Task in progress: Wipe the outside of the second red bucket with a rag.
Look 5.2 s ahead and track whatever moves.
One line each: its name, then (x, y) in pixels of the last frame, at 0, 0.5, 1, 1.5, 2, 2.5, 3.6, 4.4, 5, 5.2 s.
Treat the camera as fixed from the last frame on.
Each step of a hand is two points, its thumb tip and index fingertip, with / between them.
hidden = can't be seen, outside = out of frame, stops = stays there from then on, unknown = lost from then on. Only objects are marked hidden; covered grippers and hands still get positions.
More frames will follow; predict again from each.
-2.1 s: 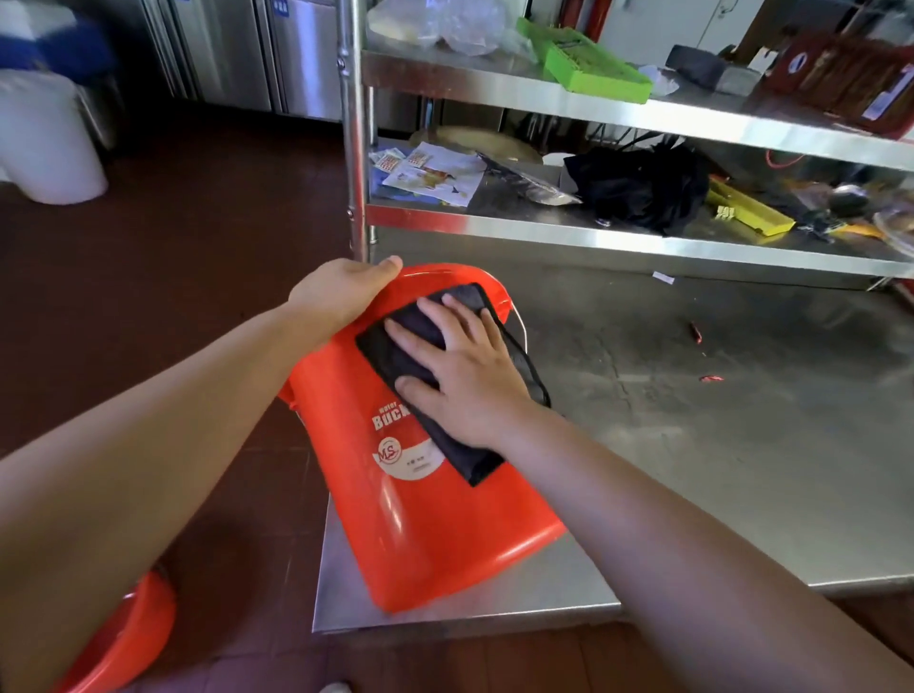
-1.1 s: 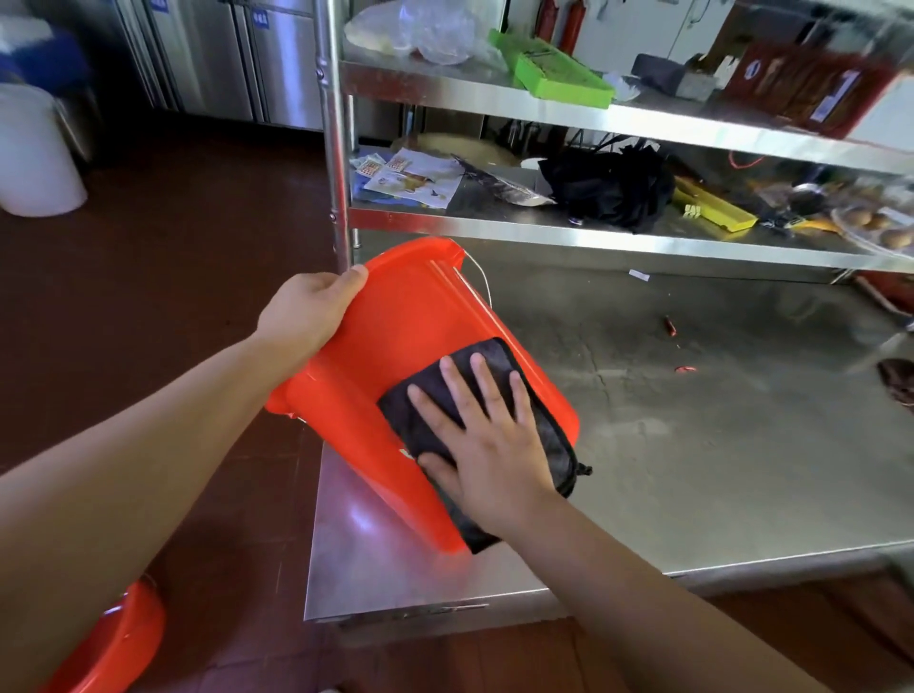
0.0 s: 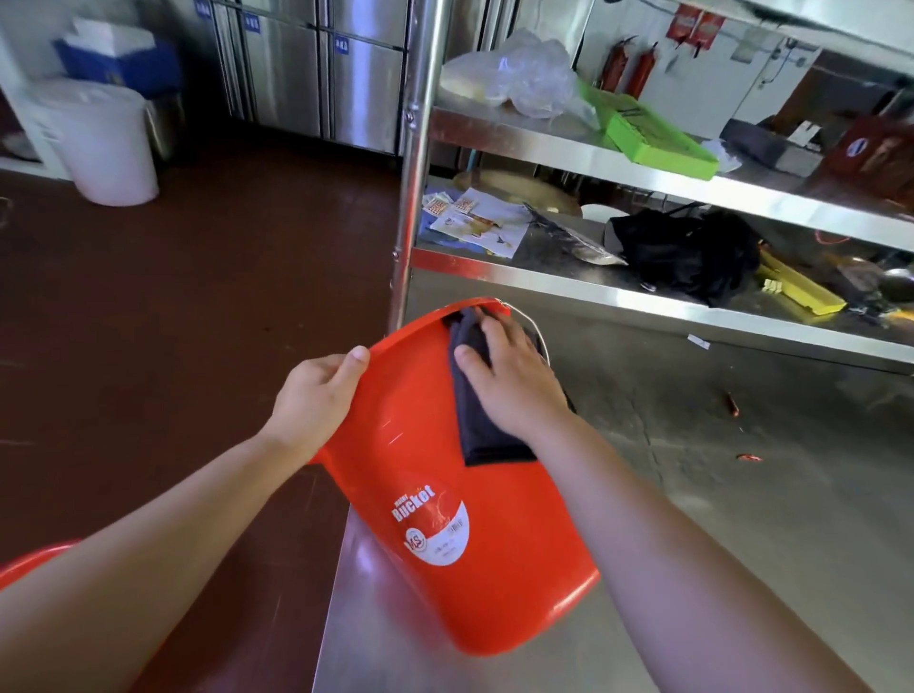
red plastic bucket: (457, 472) (484, 464) (479, 477) (492, 476) (444, 499) (424, 520) (447, 477) (436, 473) (416, 476) (408, 490)
dark grey rag: (497, 393) (467, 454) (547, 455) (545, 548) (573, 560) (481, 532) (480, 431) (490, 570) (452, 413) (464, 498)
left hand: (360, 345)/(360, 397) (408, 330)/(413, 367) (408, 371)/(389, 389) (425, 367)/(399, 391) (352, 411)/(348, 403) (405, 326)/(377, 364) (442, 300)/(418, 335) (422, 301)/(434, 297) (375, 303)/(380, 306) (374, 308)/(363, 328)
right hand: (460, 347)/(472, 317) (391, 470)/(403, 396) (514, 422)/(531, 366) (470, 561)/(476, 477) (513, 528)/(539, 446) (400, 537)/(406, 445) (429, 428)/(426, 364) (431, 613)/(417, 529) (407, 395)/(410, 338) (411, 503)/(401, 426)

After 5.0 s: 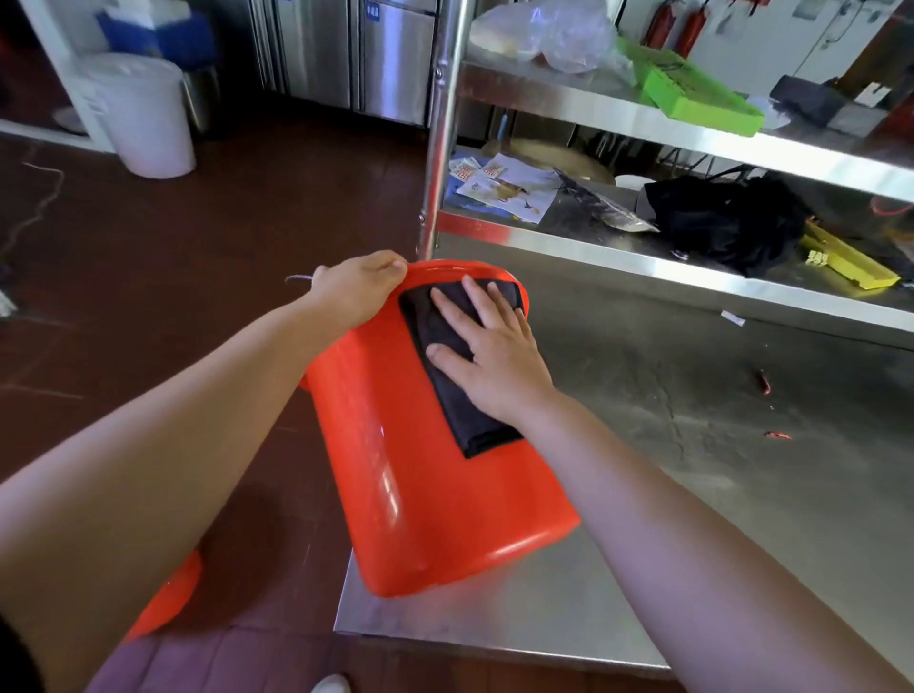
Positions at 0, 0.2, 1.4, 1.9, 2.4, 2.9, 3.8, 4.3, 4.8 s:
red plastic bucket: (436, 426) (428, 438) (464, 450) (482, 460) (451, 465) (476, 451) (479, 427) (473, 435) (461, 431)
dark grey rag: (471, 364) (480, 441) (520, 551) (518, 389) (521, 565) (519, 407) (532, 490) (519, 399) (527, 495)
left hand: (400, 257)/(405, 262) (399, 261)/(388, 284) (463, 281)/(454, 304) (469, 282)/(451, 314) (427, 289)/(449, 291) (451, 284)/(436, 310) (475, 262)/(460, 288) (441, 264)/(429, 295) (413, 271)/(416, 298)
right hand: (429, 345)/(433, 291) (429, 441)/(422, 372) (475, 592)/(455, 509) (493, 364)/(491, 309) (489, 592)/(468, 509) (494, 386)/(492, 326) (481, 491)/(471, 419) (489, 379)/(488, 323) (497, 493)/(490, 422)

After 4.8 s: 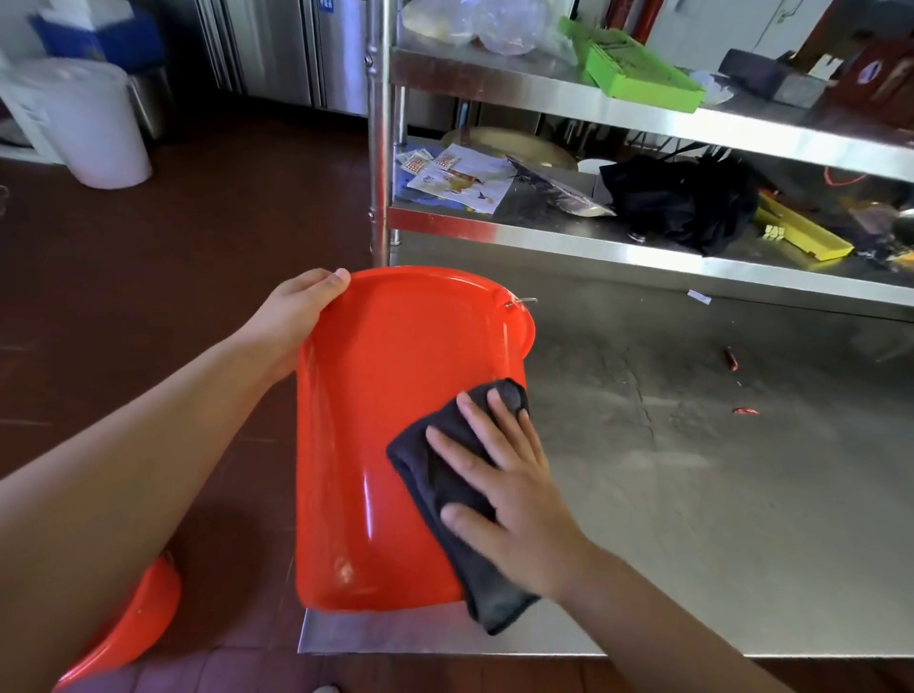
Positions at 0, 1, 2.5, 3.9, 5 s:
red plastic bucket: (410, 436) (425, 454) (415, 423) (363, 424) (325, 437)
dark grey rag: (471, 500) (461, 524) (450, 355) (421, 501) (424, 430)
left hand: (346, 271)/(352, 300) (430, 277)/(430, 292) (340, 273)/(349, 296) (305, 259)/(310, 263) (249, 277)/(269, 304)
right hand: (440, 500)/(429, 426) (409, 540)/(396, 462) (411, 334)/(409, 282) (364, 535)/(361, 445) (345, 407)/(376, 335)

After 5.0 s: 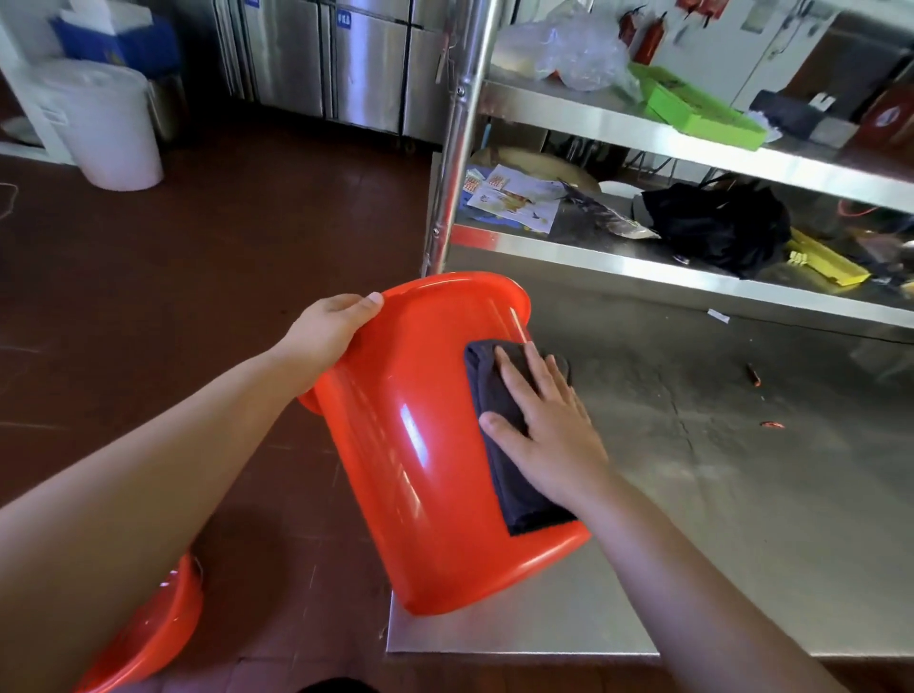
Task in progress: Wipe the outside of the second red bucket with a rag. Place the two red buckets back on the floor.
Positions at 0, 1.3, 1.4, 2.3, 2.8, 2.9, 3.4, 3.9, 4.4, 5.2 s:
red plastic bucket: (443, 440) (293, 399) (284, 419) (212, 549) (229, 500) (240, 495) (261, 461) (282, 457) (299, 462) (337, 442)
dark grey rag: (523, 436) (570, 555) (551, 557) (539, 537) (539, 537) (539, 537) (539, 537) hidden hidden hidden
left hand: (383, 291)/(388, 315) (202, 358)/(194, 339) (197, 386)/(177, 367) (166, 582)/(164, 544) (173, 531)/(178, 498) (185, 528)/(189, 496) (229, 476)/(226, 461) (244, 474)/(221, 471) (257, 506)/(233, 482) (282, 481)/(281, 462)
right hand: (484, 413)/(499, 347) (574, 513)/(558, 499) (550, 516)/(538, 496) (238, 544)/(243, 496) (221, 537)/(230, 503) (233, 531)/(239, 497) (262, 487)/(268, 463) (272, 472)/(270, 477) (283, 518)/(285, 509) (319, 498)/(326, 488)

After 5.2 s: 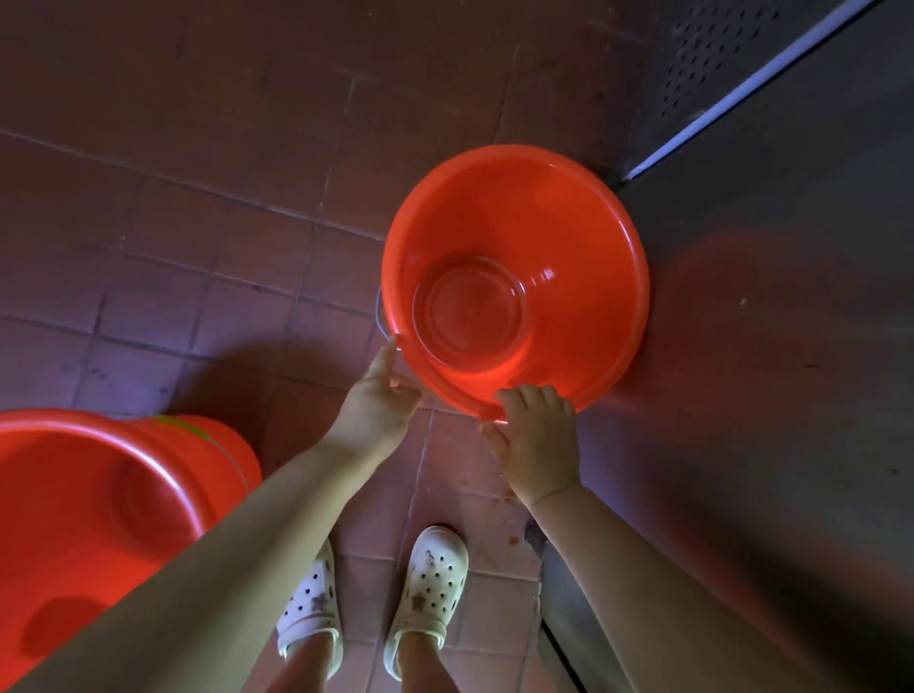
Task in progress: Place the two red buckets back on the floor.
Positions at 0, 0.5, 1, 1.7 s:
red plastic bucket: (100, 536) (100, 536) (78, 550) (298, 539)
left hand: (410, 392)/(400, 332) (158, 622)/(174, 575) outside outside
right hand: (486, 434)/(502, 412) (409, 534)/(403, 476) outside outside

